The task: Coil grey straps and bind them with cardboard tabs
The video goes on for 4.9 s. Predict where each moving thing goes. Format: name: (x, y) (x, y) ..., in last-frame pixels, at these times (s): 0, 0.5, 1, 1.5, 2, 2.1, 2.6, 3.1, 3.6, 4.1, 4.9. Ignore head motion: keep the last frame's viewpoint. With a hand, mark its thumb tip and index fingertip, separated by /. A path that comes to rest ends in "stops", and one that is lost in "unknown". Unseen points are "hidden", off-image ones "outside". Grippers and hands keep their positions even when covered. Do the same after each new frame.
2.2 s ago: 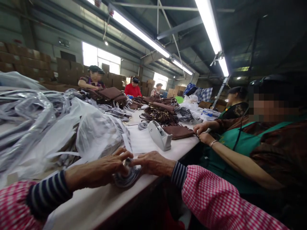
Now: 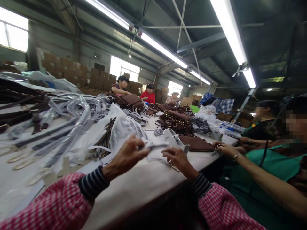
grey strap in plastic sleeve: (150, 148) (134, 134) (141, 144) (146, 154) (152, 166) (152, 168) (150, 169) (150, 175) (146, 167) stops
cardboard tab: hidden hidden (153, 159) (154, 166) (151, 167) hidden hidden hidden hidden hidden (148, 169)
left hand: (150, 149)/(142, 156) (137, 125)/(134, 135) (146, 137)/(146, 143) (152, 146)/(149, 156) (155, 171)/(150, 174) (153, 174)/(151, 177) (148, 171)/(151, 167) (155, 162)/(150, 169) (150, 179)/(153, 173) (150, 175)/(151, 176) (152, 173)/(152, 173)
right hand: (163, 154)/(161, 156) (149, 147)/(148, 149) (155, 160)/(155, 168) (157, 155)/(153, 157) (154, 178)/(151, 182) (152, 181)/(151, 185) (150, 177)/(149, 175) (146, 172)/(147, 168) (148, 172)/(147, 171) (147, 172)/(147, 171) (149, 167)/(149, 168)

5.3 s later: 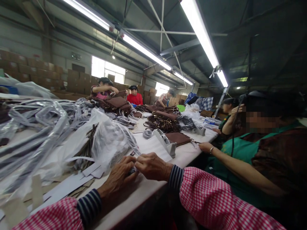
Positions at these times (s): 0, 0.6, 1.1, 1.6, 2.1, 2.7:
grey strap in plastic sleeve: (133, 167) (130, 161) (140, 161) (140, 164) (136, 158) (135, 158)
cardboard tab: (135, 168) (133, 159) (139, 162) (139, 165) (136, 159) (135, 158)
piece of clear tape: hidden hidden hidden hidden (175, 148) (145, 162)
left hand: (139, 172)/(139, 173) (133, 158)/(137, 159) (139, 164)/(140, 162) (139, 167)/(137, 169) (136, 160)/(136, 164) (135, 159)/(135, 162)
right hand: (139, 167)/(137, 168) (143, 166)/(133, 153) (171, 142)/(169, 139) (171, 136)/(171, 139) (175, 143)/(177, 147) (147, 157)/(151, 162)

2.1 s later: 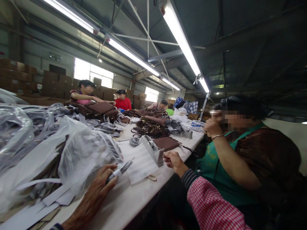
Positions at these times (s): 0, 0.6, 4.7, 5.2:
piece of clear tape: (162, 155) (127, 177) hidden hidden
right hand: (162, 149)/(164, 154) (129, 171)/(135, 176) unknown

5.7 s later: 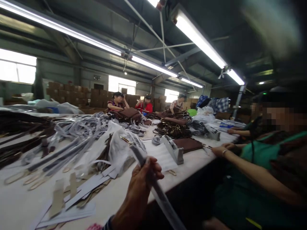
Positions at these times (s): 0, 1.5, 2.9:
grey strap in plastic sleeve: (153, 180) (184, 194) (200, 181)
left hand: (153, 157)/(154, 161) (167, 183)/(163, 189) (186, 179)/(175, 189)
right hand: (184, 202)/(181, 196) (198, 191)/(207, 209) (205, 176)/(213, 192)

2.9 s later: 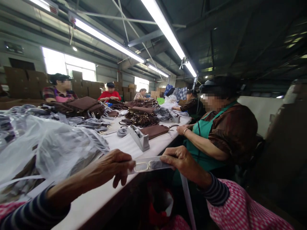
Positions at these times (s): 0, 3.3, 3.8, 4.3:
grey strap in plastic sleeve: (154, 164) hidden (151, 166) (128, 157)

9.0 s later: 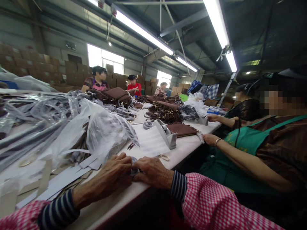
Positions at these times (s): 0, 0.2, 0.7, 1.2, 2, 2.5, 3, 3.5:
grey strap in plastic sleeve: (134, 167) (134, 167) (137, 174) hidden hidden hidden hidden (133, 165)
cardboard tab: hidden hidden hidden hidden hidden hidden (87, 158) (100, 140)
left hand: (132, 176)/(135, 177) (134, 178)/(134, 175) (135, 178)/(139, 165) (135, 176)/(141, 162) (140, 174)/(143, 163) unknown
right hand: (132, 181)/(133, 171) (134, 179)/(134, 173) (97, 161)/(94, 163) (90, 160)/(91, 162) (88, 164)/(86, 164) (85, 162)/(89, 161) (81, 150)/(82, 153) (96, 128)/(107, 131)

